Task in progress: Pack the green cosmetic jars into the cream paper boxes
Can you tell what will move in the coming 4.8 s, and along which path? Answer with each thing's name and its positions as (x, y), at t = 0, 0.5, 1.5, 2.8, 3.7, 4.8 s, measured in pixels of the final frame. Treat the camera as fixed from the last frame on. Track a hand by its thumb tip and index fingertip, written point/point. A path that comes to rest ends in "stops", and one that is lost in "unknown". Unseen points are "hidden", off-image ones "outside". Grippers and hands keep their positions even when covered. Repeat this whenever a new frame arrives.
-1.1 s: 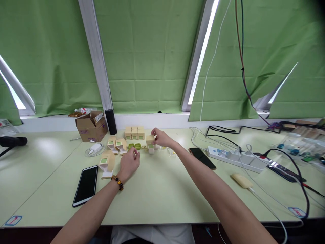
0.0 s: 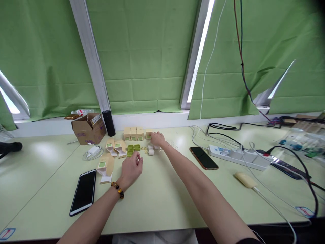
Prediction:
green square jar base: (130, 153) (130, 153) hidden (151, 153) (150, 155) (138, 146)
left hand: (141, 159)/(140, 160) (142, 160)/(142, 161) (132, 156)/(132, 157) (145, 160)/(149, 159) (149, 161)/(148, 150) (140, 150)/(137, 141)
right hand: (152, 140)/(150, 136) (150, 138)/(148, 135) (149, 166)/(149, 166) (151, 159)/(151, 150) (157, 154)/(152, 165) (154, 154)/(150, 154)

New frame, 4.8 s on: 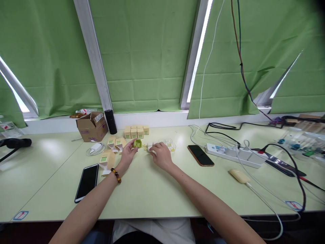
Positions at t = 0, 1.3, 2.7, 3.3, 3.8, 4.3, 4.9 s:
green square jar base: (138, 143) (138, 147) (142, 156) (142, 158) (142, 155) (147, 152) (147, 149)
left hand: (139, 147)/(137, 139) (134, 144)/(140, 144) (140, 147)/(143, 159) (141, 150)/(144, 161) (140, 147)/(141, 157) (144, 151)/(143, 153) (142, 149)/(141, 152)
right hand: (153, 151)/(150, 152) (153, 146)/(154, 147) (147, 155)/(144, 155) (147, 156)/(144, 158) (145, 159)/(143, 149) (148, 156)/(147, 147) (148, 155)/(148, 146)

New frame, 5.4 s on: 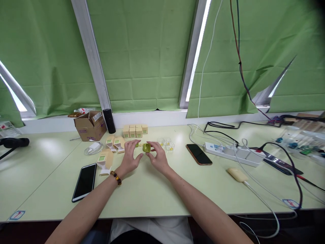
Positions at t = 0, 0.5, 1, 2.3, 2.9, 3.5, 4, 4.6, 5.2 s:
green square jar base: (147, 148) (144, 148) (144, 148) (145, 153) (136, 143) (136, 143) (135, 143) (137, 144) (138, 145)
left hand: (142, 153)/(141, 142) (142, 152)/(143, 144) (142, 152)/(143, 144) (146, 157)/(148, 147) (138, 147)/(135, 141) (138, 147)/(135, 140) (137, 146)/(134, 140) (138, 147)/(136, 140) (139, 149)/(137, 141)
right hand: (148, 153)/(146, 143) (148, 152)/(143, 148) (148, 152)/(143, 149) (149, 144)/(148, 154) (153, 152)/(149, 145) (152, 149)/(147, 143) (153, 149)/(156, 140) (157, 141)/(155, 143) (148, 149)/(151, 142)

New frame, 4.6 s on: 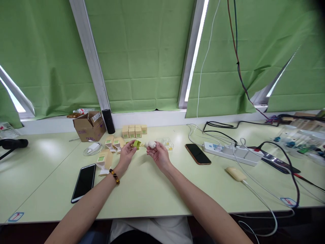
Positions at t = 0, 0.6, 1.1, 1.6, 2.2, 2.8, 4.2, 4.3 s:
green square jar base: (137, 144) (138, 145) (139, 148) (140, 148) (141, 149) stops
white round jar insert: (152, 144) (148, 145) (144, 150) (144, 150) (146, 148) stops
left hand: (137, 147)/(135, 141) (138, 149)/(136, 141) (137, 147)/(140, 143) (140, 152)/(140, 145) (144, 154)/(140, 146) stops
right hand: (156, 141)/(154, 144) (147, 149)/(151, 142) (148, 152)/(143, 147) (148, 153)/(142, 149) (147, 148)/(146, 146) (146, 149)/(145, 148) stops

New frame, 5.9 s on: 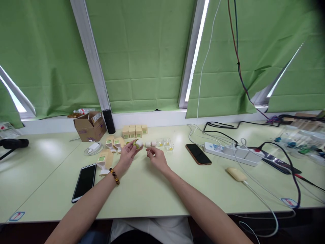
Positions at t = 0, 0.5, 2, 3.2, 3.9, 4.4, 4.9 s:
green square jar base: (137, 146) (136, 148) (143, 151) (135, 149) (133, 148) stops
white round jar insert: (139, 143) (136, 144) (146, 153) (138, 148) stops
clear plastic jar cover: (161, 147) (161, 147) (161, 147) (149, 151) (151, 147) stops
left hand: (136, 146)/(137, 141) (132, 142)/(138, 145) (146, 156)/(145, 146) (135, 146)/(136, 148) stops
right hand: (149, 152)/(146, 151) (146, 154)/(144, 148) (150, 144)/(144, 155) (148, 148)/(146, 149) (149, 150)/(149, 141) (148, 150)/(147, 140) (156, 141)/(152, 140)

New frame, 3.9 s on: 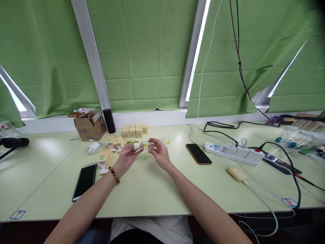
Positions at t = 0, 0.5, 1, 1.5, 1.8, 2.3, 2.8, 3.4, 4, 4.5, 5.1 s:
green square jar base: (134, 147) (135, 148) (134, 146) (134, 145) (134, 144) (137, 144) (141, 147) (139, 163) (137, 162) (138, 165) (146, 147)
white round jar insert: (137, 146) (138, 146) (137, 146) (138, 144) (137, 144) (140, 147) (143, 149) (136, 166) (136, 166) (141, 163) (144, 150)
clear plastic jar cover: (151, 146) (151, 146) (151, 144) (154, 144) (149, 146) (147, 149) (147, 150) (142, 152) (131, 149) (132, 150) (135, 151)
left hand: (133, 144)/(134, 146) (134, 146)/(135, 148) (134, 145)/(134, 147) (134, 144)/(136, 145) (135, 145)/(135, 144) (139, 148)/(137, 141) (143, 152)/(140, 144) (145, 153)/(142, 144) (132, 142)/(133, 145) (132, 143)/(131, 146) (132, 142)/(134, 145)
right hand: (149, 149)/(149, 140) (149, 150)/(147, 140) (157, 140)/(152, 140) (158, 141)/(151, 141) (152, 148)/(152, 142) (145, 156)/(146, 146) (146, 157)/(147, 147) (143, 157)/(145, 149) (143, 169)/(135, 159) (144, 167)/(136, 158) (146, 153)/(147, 144)

